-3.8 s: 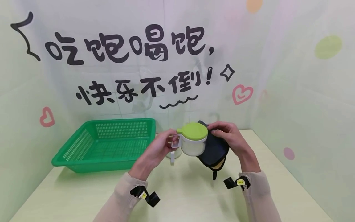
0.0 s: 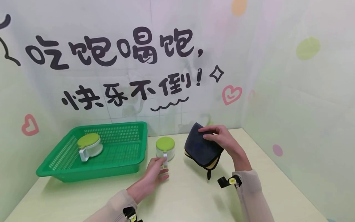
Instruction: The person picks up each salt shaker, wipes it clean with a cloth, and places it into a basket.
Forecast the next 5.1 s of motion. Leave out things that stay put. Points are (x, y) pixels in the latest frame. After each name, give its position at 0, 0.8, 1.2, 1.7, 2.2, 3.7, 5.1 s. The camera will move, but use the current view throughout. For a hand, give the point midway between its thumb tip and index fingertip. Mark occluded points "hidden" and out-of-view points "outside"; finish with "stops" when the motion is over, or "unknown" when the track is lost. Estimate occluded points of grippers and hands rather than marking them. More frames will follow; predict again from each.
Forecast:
green-lidded salt shaker: (165, 149) (168, 150) (175, 145) (177, 136) stops
dark blue and yellow cloth: (203, 147) (204, 150) (203, 152) (200, 153) (193, 159) (194, 160) (198, 160)
left hand: (159, 158) (162, 155) (165, 150) (168, 143) stops
right hand: (196, 133) (195, 135) (193, 136) (187, 135) (177, 142) (176, 144) (180, 145)

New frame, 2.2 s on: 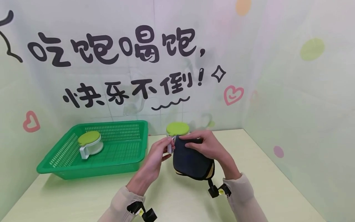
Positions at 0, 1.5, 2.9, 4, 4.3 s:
dark blue and yellow cloth: (194, 158) (195, 160) (199, 160) (201, 164) (203, 163)
right hand: (178, 142) (177, 143) (181, 144) (181, 148) (183, 146)

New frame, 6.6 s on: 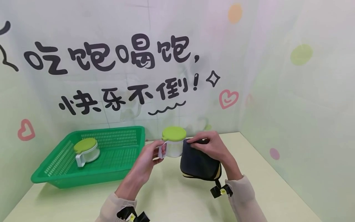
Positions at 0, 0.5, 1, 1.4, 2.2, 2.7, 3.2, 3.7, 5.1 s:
right hand: (184, 144) (182, 151) (184, 145) (186, 141) (185, 146) (186, 147) (188, 142) (188, 139) (186, 147)

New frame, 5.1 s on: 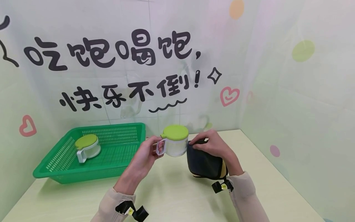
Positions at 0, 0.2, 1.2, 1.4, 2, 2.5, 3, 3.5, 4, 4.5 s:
green-lidded salt shaker: (176, 140) (176, 140) (180, 144) (180, 144) (187, 153) (191, 157) (190, 156) (183, 149) (177, 142) (173, 139)
dark blue and yellow cloth: (206, 162) (206, 161) (202, 159) (202, 157) (199, 165) (196, 173) (197, 173) (200, 162) (200, 156) (200, 155)
left hand: (156, 142) (156, 143) (159, 145) (159, 146) (162, 148) (166, 150) (166, 150) (159, 145) (154, 141) (152, 140)
right hand: (186, 145) (186, 146) (186, 135) (187, 134) (185, 136) (182, 139) (182, 140) (187, 136) (190, 136) (190, 140)

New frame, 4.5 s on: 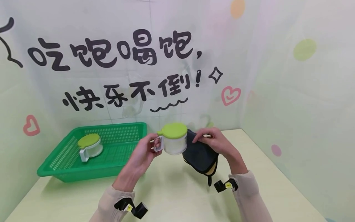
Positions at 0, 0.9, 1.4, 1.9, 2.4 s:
green-lidded salt shaker: (174, 138) (131, 129) (114, 131) (116, 140) (118, 142)
left hand: (153, 139) (111, 129) (102, 126) (108, 135) (108, 143)

